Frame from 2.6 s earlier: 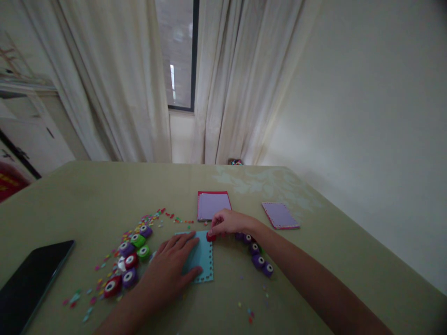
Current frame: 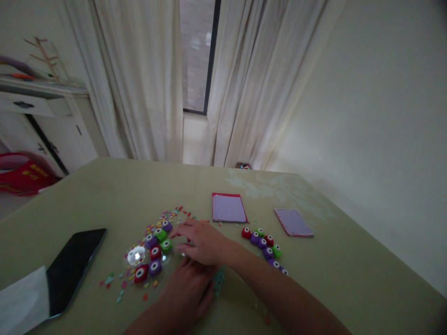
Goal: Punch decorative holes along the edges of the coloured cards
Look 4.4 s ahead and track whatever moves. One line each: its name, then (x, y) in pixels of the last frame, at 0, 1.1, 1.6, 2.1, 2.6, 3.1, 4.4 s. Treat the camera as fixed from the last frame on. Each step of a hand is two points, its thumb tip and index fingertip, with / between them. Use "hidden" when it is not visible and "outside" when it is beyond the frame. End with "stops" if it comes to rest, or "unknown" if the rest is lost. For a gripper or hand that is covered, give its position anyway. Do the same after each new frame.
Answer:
light blue card: (218, 281) (209, 266) (209, 264) (209, 263) (209, 265) (196, 251) (199, 238)
green craft punch: (166, 247) (223, 239) (224, 240) (223, 240) (221, 239) (220, 242) (220, 251)
left hand: (210, 284)/(222, 268) (214, 286)/(219, 253) (214, 279)/(217, 249) (214, 279)/(217, 249) (214, 285)/(219, 255) (207, 275)/(214, 263) (198, 263)/(211, 245)
right hand: (177, 248)/(171, 240) (226, 245)/(223, 235) (226, 246)/(224, 236) (225, 247)/(222, 237) (224, 244)/(220, 235) (223, 243)/(217, 237) (225, 255)/(220, 246)

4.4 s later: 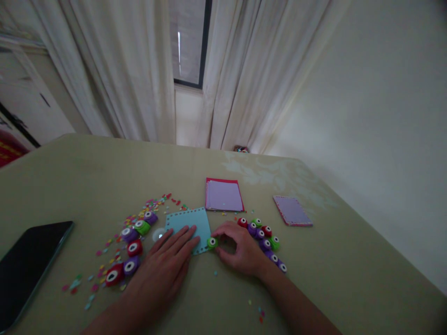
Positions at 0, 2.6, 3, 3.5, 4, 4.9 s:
light blue card: (189, 230) (179, 235) (187, 233) (197, 263) (194, 261) (193, 256)
green craft punch: (212, 244) hidden (223, 239) hidden hidden (236, 230)
purple craft punch: (151, 218) (151, 218) (151, 218) (151, 218) (198, 222) (217, 249)
left hand: (187, 256)/(202, 237) (214, 200)/(224, 204) (187, 249)/(196, 234) (198, 272)/(205, 244) (198, 276)/(206, 244) (197, 273)/(201, 238)

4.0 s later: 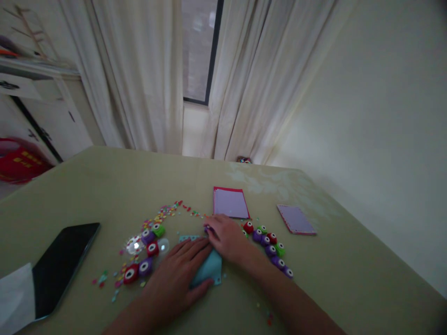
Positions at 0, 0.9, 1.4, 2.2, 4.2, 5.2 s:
light blue card: (206, 263) (205, 259) (205, 258) (204, 255) (182, 248) (205, 276)
purple craft punch: (207, 228) (226, 254) (224, 257) (219, 269) hidden (254, 249)
left hand: (209, 279)/(215, 248) (208, 277)/(211, 242) (207, 273)/(211, 243) (204, 268)/(210, 239) (227, 228)/(235, 227) (204, 280)/(210, 256)
right hand: (209, 232)/(203, 229) (229, 258)/(224, 250) (226, 262)/(222, 253) (222, 273)/(214, 264) (211, 268)/(225, 268) (160, 233)/(157, 225)

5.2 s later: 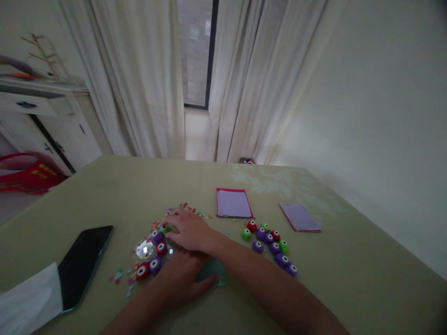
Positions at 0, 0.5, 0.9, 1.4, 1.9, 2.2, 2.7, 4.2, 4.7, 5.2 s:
light blue card: (212, 273) (213, 272) (211, 258) (210, 252) (209, 253) (209, 253) (210, 253) (203, 236) stops
green craft punch: (168, 230) (169, 231) (218, 236) (228, 251) (228, 252) (228, 253) (225, 255) hidden hidden hidden
left hand: (210, 277)/(215, 254) (211, 280)/(215, 261) (213, 268)/(218, 240) (213, 267)/(217, 236) (213, 268)/(217, 237) (213, 267)/(217, 237) (212, 268)/(217, 236) (230, 225)/(239, 212) (263, 237)/(246, 251) (230, 243)/(231, 219)
right hand: (167, 233)/(164, 226) (167, 238)/(163, 226) (215, 242)/(213, 230) (229, 258)/(227, 245) (228, 259)/(227, 247) (227, 260)/(226, 248) (229, 260)/(223, 250) (223, 233)/(228, 257) unknown

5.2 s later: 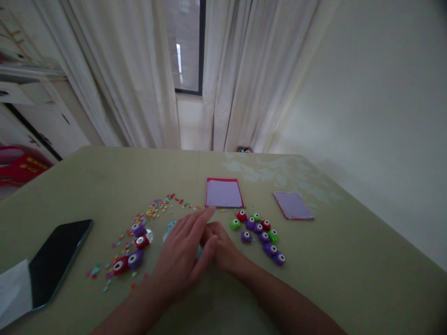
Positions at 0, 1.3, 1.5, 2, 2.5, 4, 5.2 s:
light blue card: (170, 233) (203, 268) (191, 248) (201, 248) (203, 248) (199, 247) (199, 251)
red craft punch: (142, 242) (160, 235) (202, 223) (222, 248) (222, 248) (218, 252) (220, 246)
left hand: (213, 237)/(215, 211) (197, 273)/(204, 262) (198, 270)/(209, 244) (200, 270)/(208, 241) (200, 269)/(207, 241) (199, 266)/(205, 237) (202, 270)/(204, 239)
right hand: (197, 221)/(206, 241) (162, 237)/(158, 234) (203, 232)/(197, 222) (223, 255)/(222, 248) (224, 258)/(224, 252) (222, 260)/(220, 252) (222, 252)/(222, 245)

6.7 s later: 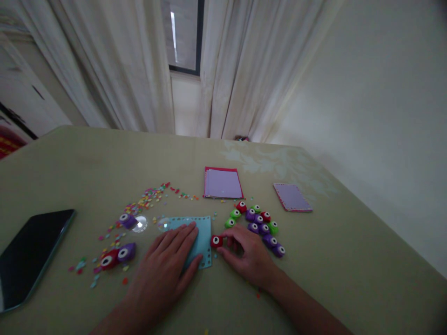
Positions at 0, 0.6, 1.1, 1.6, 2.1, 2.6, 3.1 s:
light blue card: (196, 242) (199, 247) (199, 247) (199, 247) (187, 234) stops
left hand: (198, 255)/(200, 230) (202, 263)/(205, 232) (202, 263)/(205, 232) (201, 263)/(205, 232) (194, 234)/(202, 213) (278, 212)/(269, 221) (263, 224)/(252, 234)
right hand: (219, 249)/(219, 242) (217, 250)/(216, 242) (217, 251)/(215, 242) (216, 252)/(214, 243) (205, 216)/(221, 240) unknown

